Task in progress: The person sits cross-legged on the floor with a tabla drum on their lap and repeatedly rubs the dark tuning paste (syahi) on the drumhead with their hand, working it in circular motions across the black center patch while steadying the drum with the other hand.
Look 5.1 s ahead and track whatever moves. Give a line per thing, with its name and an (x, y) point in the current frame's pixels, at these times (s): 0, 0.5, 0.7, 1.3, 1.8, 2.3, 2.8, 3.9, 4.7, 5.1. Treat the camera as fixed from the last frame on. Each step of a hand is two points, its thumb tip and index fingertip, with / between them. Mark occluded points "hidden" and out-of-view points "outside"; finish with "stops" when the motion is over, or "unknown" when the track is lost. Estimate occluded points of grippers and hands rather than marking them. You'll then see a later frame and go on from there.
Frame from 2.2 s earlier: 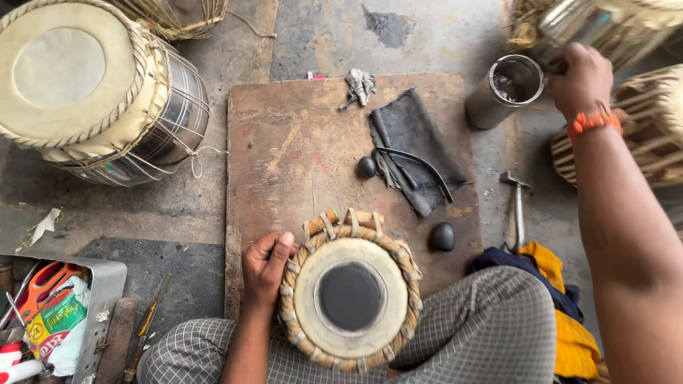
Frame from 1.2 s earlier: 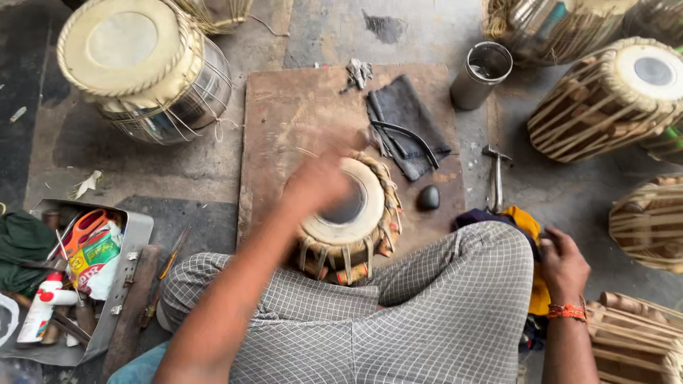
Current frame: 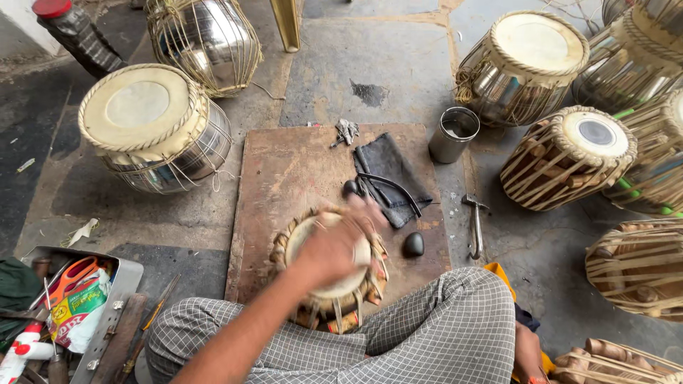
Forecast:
small tabla drum with black center patch: (329, 265) (325, 252) (335, 265) (331, 264) (327, 253) (329, 261) (326, 255) (329, 264) (326, 243) (329, 253)
large black polishing stone: (413, 245) (413, 245) (413, 245) (413, 245) (413, 245) (413, 245) (413, 245) (413, 245) (425, 237) (453, 351)
left hand: (385, 278)/(387, 222) (387, 281)/(379, 232) (374, 251)/(361, 205) (377, 273)/(376, 222) (373, 267)/(363, 215) (377, 274)/(365, 224) (372, 273)/(370, 218) (365, 265)/(363, 222) (380, 303)/(346, 229) (379, 320)/(362, 248)
right hand: (490, 325)/(491, 313) (496, 326)/(497, 315) (501, 323)/(504, 313) (493, 312)/(498, 303) (496, 311)/(500, 303) (475, 301)/(483, 298) (570, 278)/(555, 255) (499, 267)/(505, 249) (419, 233)/(424, 227) (449, 333)/(465, 337)

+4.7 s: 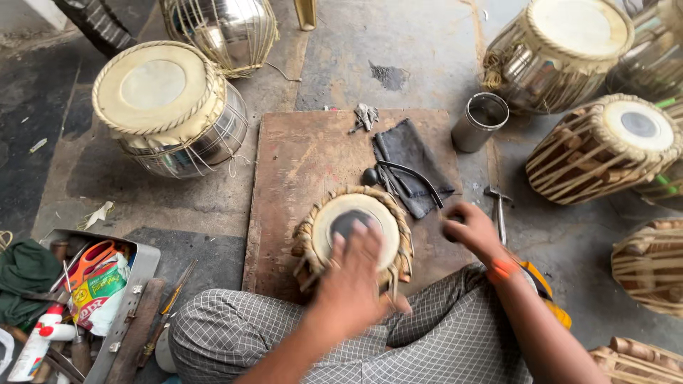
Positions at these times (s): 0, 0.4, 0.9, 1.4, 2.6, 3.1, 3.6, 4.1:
small tabla drum with black center patch: (353, 237) (356, 247) (354, 236) (364, 250) stops
large black polishing stone: (451, 228) (479, 346) (546, 364) hidden hidden hidden hidden hidden
left hand: (411, 301)/(374, 222) (408, 317)/(392, 243) (404, 289)/(361, 222) (407, 291)/(375, 227) (342, 217)/(349, 202) (340, 214)/(346, 201) (335, 213)/(341, 202) (338, 217)/(340, 205)
right hand: (444, 223)/(448, 216) (473, 326)/(490, 330) (587, 265)/(574, 219) outside (368, 218)/(369, 200) (358, 246)/(357, 228) (355, 275)/(351, 257) (360, 283)/(358, 263)

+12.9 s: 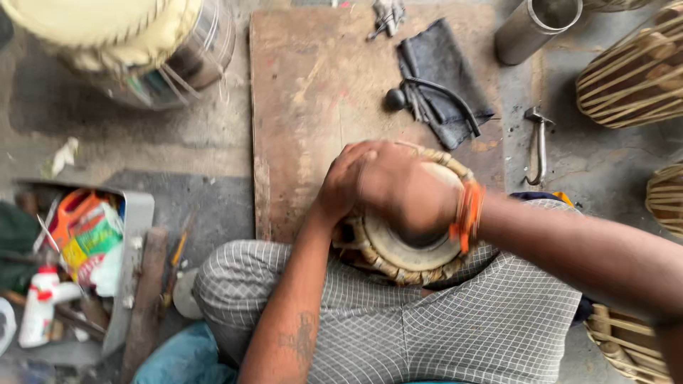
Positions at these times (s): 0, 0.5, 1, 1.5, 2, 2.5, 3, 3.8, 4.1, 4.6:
left hand: (372, 154)/(386, 146) (377, 146)/(387, 143) (394, 157)/(407, 147) (391, 160)/(403, 146) (387, 162)/(400, 148) (385, 161)/(399, 147) (386, 159)/(401, 146) (385, 158)/(400, 146) (387, 158)/(402, 146) (382, 158)/(396, 146)

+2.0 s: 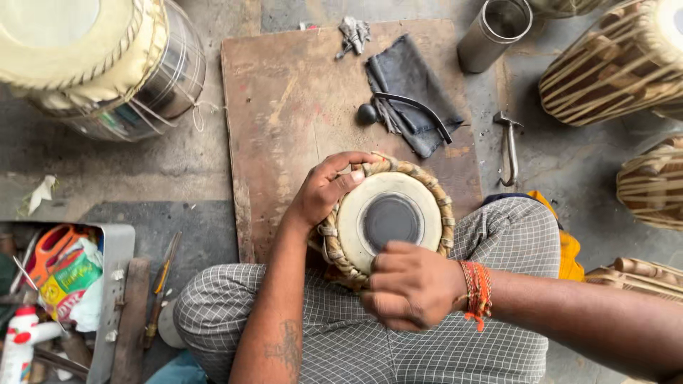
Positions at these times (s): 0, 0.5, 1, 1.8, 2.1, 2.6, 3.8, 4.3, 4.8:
left hand: (358, 177)/(371, 162) (356, 176)/(370, 161) (357, 174)/(372, 160) (357, 173)/(370, 160) (358, 173)/(372, 160) (354, 173)/(369, 160) (365, 169)/(369, 148) stops
right hand: (382, 284)/(377, 268) (373, 239)/(378, 217) (375, 283)/(388, 262) (379, 246)/(373, 221) (383, 227)/(374, 206) (373, 220)/(377, 203) (365, 239)/(370, 228) (376, 246)/(383, 230) (387, 252)/(385, 235)

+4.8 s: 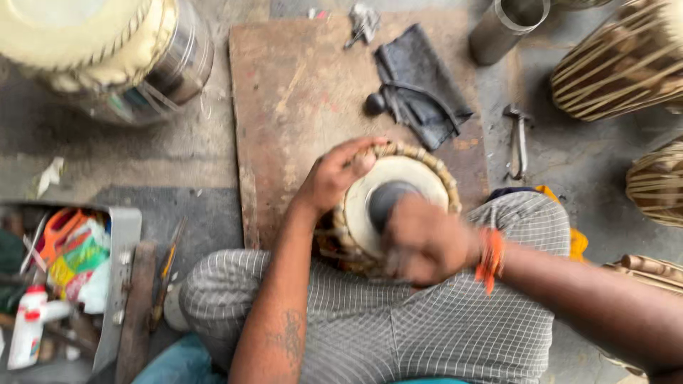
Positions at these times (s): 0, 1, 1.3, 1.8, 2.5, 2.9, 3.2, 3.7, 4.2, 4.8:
left hand: (371, 160)/(382, 142) (365, 160)/(377, 146) (362, 156)/(376, 146) (354, 147)/(375, 143) (352, 146)/(375, 146) (343, 135)/(365, 140) (338, 137)/(347, 142) (386, 146)/(395, 140) (388, 154)/(395, 146) (389, 154)/(396, 145)
right hand: (396, 242)/(394, 226) (374, 254)/(372, 235) (369, 244)/(371, 225) (362, 228)/(369, 210) (351, 240)/(347, 231) (368, 224)/(362, 212) (363, 205)/(374, 193) (383, 244)/(394, 229) (379, 242)/(388, 228) (389, 244)/(399, 228)

